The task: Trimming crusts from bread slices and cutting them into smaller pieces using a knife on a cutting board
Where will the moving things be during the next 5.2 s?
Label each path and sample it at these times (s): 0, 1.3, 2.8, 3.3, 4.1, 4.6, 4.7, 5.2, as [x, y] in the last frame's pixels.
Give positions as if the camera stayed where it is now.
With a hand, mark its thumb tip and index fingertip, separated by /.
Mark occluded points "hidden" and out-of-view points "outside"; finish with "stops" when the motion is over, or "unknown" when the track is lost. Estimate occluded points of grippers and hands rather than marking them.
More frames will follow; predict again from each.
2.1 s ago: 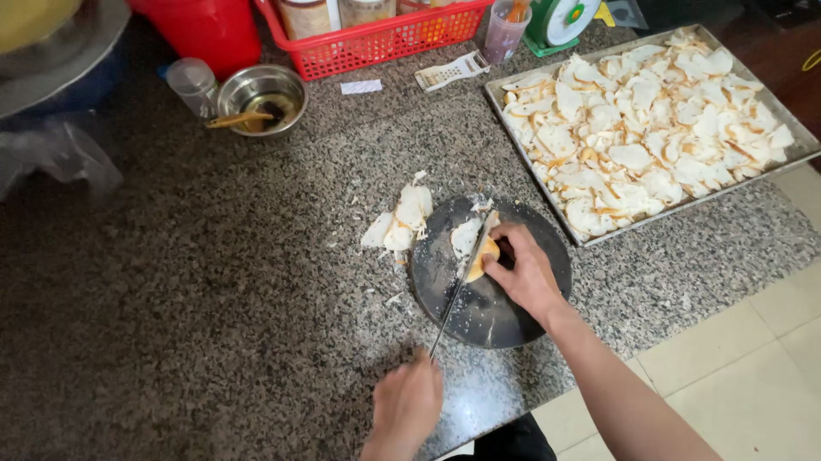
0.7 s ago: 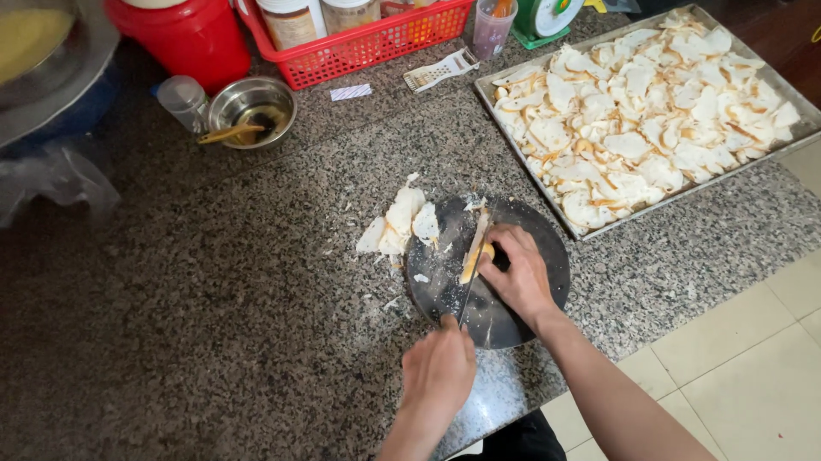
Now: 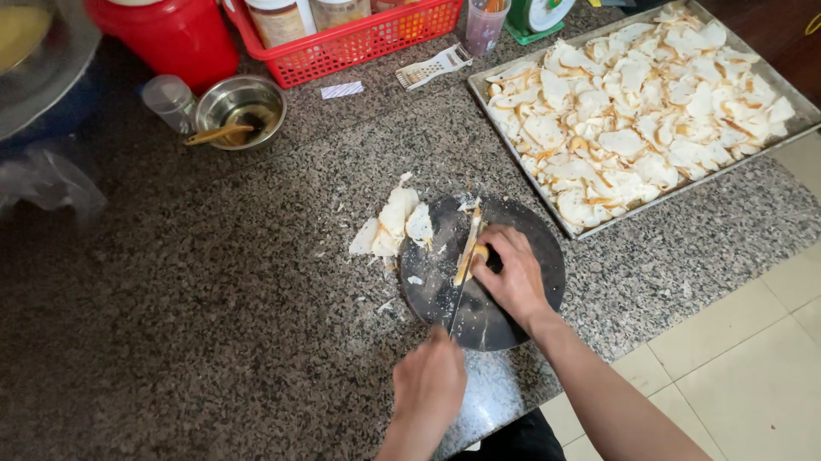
long kitchen knife: [460, 289] [456, 291] [431, 339] [402, 288] [458, 276] [464, 284] [462, 286] [458, 297]
left hand: [457, 346]/[448, 356] [453, 346]/[447, 357] [419, 412]/[407, 417] [409, 355]/[399, 351] [450, 329]/[439, 325] [457, 343]/[443, 339] [457, 345]/[443, 344] [453, 352]/[442, 357]
right hand: [478, 258]/[478, 244] [476, 259]/[477, 246] [468, 273]/[470, 263] [474, 271]/[483, 257] stops

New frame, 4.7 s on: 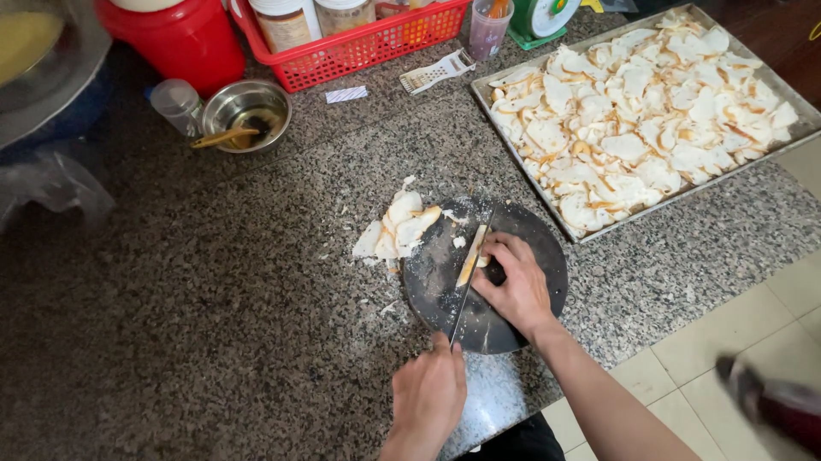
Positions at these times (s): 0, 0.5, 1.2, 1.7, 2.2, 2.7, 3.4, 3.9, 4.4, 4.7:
long kitchen knife: [466, 289] [461, 300] [463, 297] [458, 302] [456, 305] [458, 296] [406, 302] [406, 274] [467, 296] [464, 304]
left hand: [460, 348]/[446, 347] [456, 355]/[445, 360] [454, 366]/[445, 371] [449, 372]/[438, 377] [450, 380]/[436, 379] [445, 373]/[434, 368] [412, 356]/[406, 370] [423, 331]/[415, 344] [468, 347]/[450, 344] [462, 356]/[443, 349]

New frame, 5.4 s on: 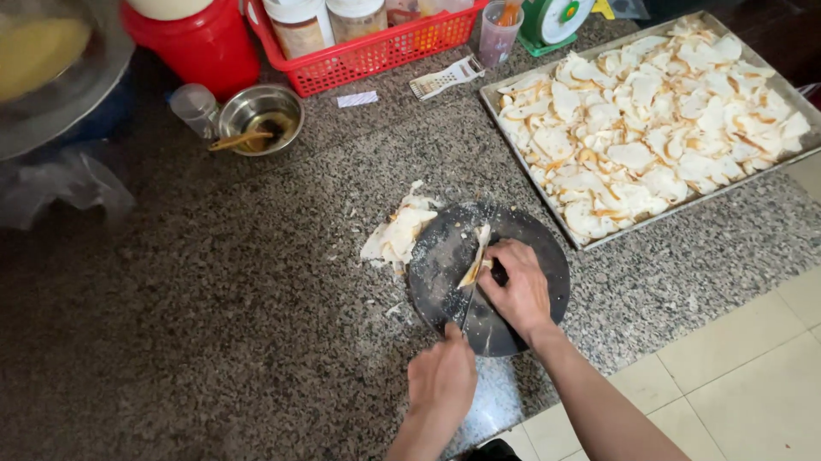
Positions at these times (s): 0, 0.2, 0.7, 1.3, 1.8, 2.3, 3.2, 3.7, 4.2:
long kitchen knife: [471, 295] [464, 314] [456, 316] [443, 298] [429, 304] [431, 301] [438, 336] [437, 342] [434, 345]
left hand: [467, 344]/[458, 347] [458, 375]/[446, 376] [448, 386]/[438, 385] [441, 369]/[423, 349] [432, 362]/[416, 353] [425, 379]/[417, 379] [427, 399]/[413, 394] [428, 411]/[414, 413] [423, 422]/[411, 412]
right hand: [485, 270]/[486, 254] [484, 269]/[485, 258] [480, 271]/[483, 262] [486, 270]/[486, 272] [487, 274]/[488, 267] [450, 294]/[449, 289] [459, 287]/[457, 284] stops

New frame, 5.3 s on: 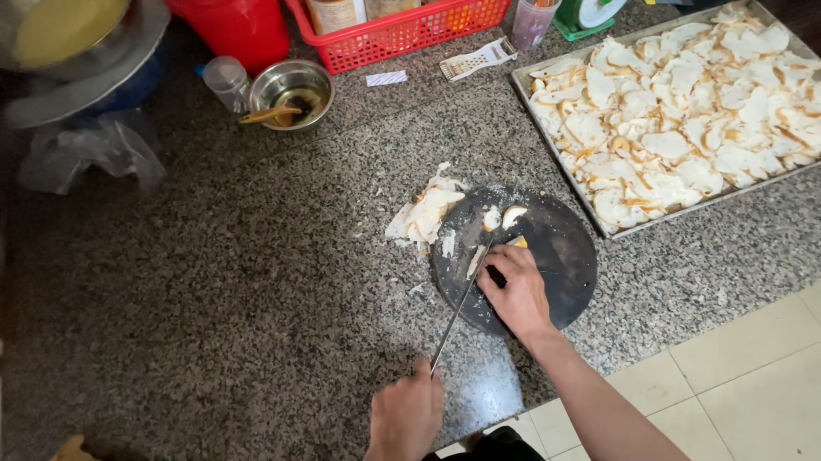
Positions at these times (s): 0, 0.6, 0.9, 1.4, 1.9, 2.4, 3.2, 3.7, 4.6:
long kitchen knife: [457, 311] [464, 301] [464, 304] [447, 289] [439, 289] [479, 288] [484, 289] [477, 299] [479, 304]
bread chunk with golden crust: [517, 242] [517, 242] [517, 242] [517, 242] [519, 243] [506, 252] stops
left hand: [440, 380]/[425, 373] [450, 366]/[437, 355] [447, 374]/[441, 372] [438, 352]/[425, 343] [437, 349]/[425, 342] [466, 353]/[454, 343] [472, 347]/[459, 349] [458, 361]/[451, 367] [461, 371]/[450, 371]
right hand: [483, 270]/[483, 265] [482, 270]/[482, 265] [482, 268]/[481, 266] [485, 266]/[480, 258] [523, 261]/[525, 246] [509, 256]/[506, 252] stops

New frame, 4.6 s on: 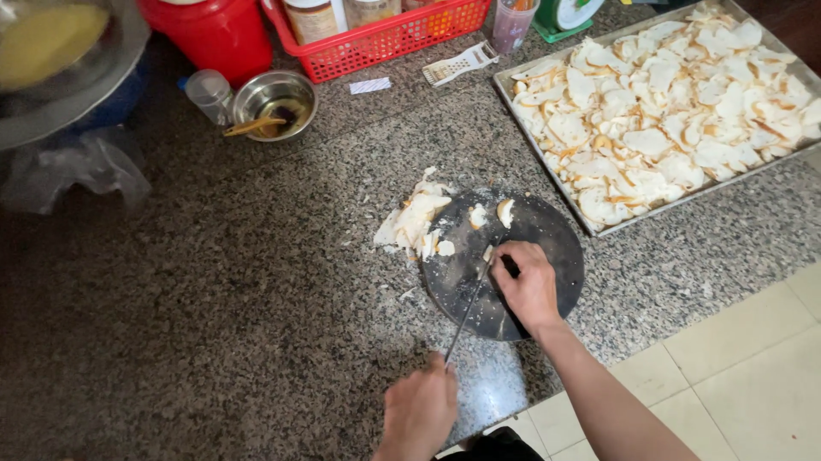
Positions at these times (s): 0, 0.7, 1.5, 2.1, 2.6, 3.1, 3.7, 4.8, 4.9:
long kitchen knife: [470, 306] [472, 296] [472, 309] [464, 319] [454, 304] [472, 307] [473, 302] [474, 309] [461, 331]
left hand: [454, 374]/[443, 375] [458, 365]/[450, 363] [452, 379]/[448, 375] [451, 386]/[436, 375] [443, 378]/[433, 376] [453, 382]/[442, 375] [458, 376]/[445, 376] [460, 379]/[449, 376] [442, 397]/[433, 400]

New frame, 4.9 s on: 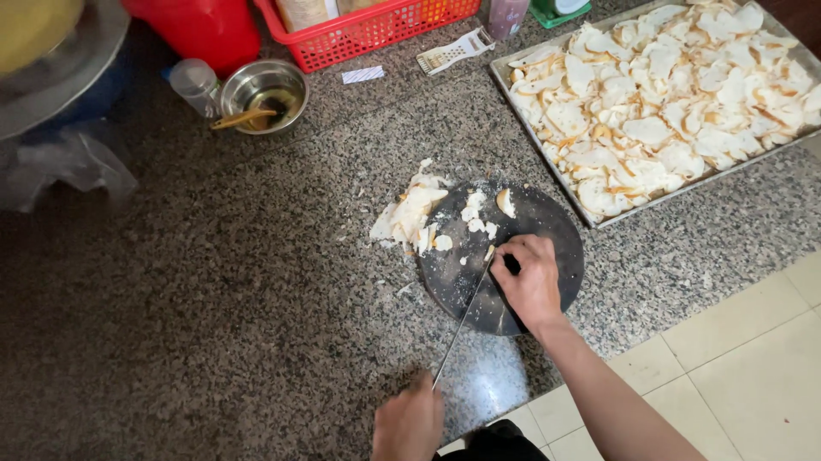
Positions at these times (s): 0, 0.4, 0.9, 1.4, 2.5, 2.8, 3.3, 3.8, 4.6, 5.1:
long kitchen knife: [459, 327] [457, 303] [407, 265] [459, 285] [463, 302] [470, 286] [469, 292] [454, 289] [472, 291] [468, 302]
small crescent bread piece: [505, 202] [505, 202] [503, 219] [490, 247] stops
left hand: [440, 393]/[432, 396] [444, 368]/[434, 379] [407, 327]/[402, 337] [449, 349]/[435, 339] [451, 364]/[436, 353] [455, 359]/[444, 351] [456, 362]/[448, 360] [443, 354]/[432, 353] [458, 355]/[449, 356] [456, 366]/[445, 363]
right hand: [497, 256]/[499, 253] [518, 242]/[507, 238] [510, 224]/[499, 211] [505, 254]/[498, 239] [491, 255]/[490, 250] stops

